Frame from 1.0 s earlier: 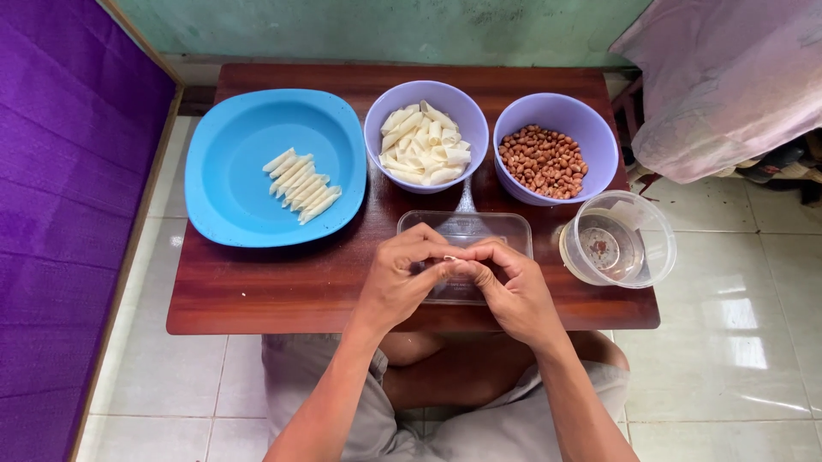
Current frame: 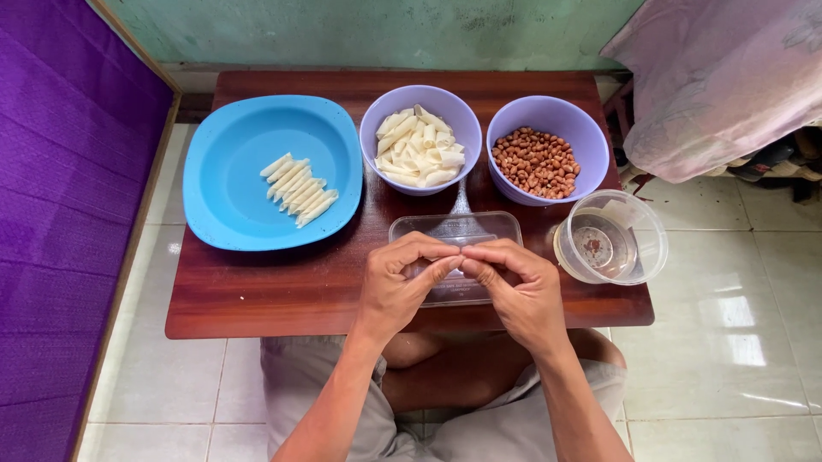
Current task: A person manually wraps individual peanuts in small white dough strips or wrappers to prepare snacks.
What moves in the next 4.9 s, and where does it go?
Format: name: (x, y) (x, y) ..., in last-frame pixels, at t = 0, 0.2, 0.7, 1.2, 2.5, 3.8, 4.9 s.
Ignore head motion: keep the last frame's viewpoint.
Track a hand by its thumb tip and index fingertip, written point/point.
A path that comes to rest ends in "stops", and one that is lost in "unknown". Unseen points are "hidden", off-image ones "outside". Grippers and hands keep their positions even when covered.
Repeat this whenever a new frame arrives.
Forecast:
white dough-wrapped peanut roll: (460, 255) (460, 256) (459, 257) (437, 266) hidden (279, 170) (279, 170)
left hand: (458, 264)/(460, 255) (455, 256)/(459, 247) (456, 264)/(457, 248) (433, 268)/(435, 260) (253, 175)/(248, 146) (434, 127)/(435, 102) (448, 153)/(438, 91)
right hand: (460, 261)/(459, 254) (469, 257)/(464, 250) (464, 257)/(460, 255) (447, 268)/(443, 270) (286, 164)/(277, 168) (441, 109)/(435, 121) (446, 128)/(446, 139)

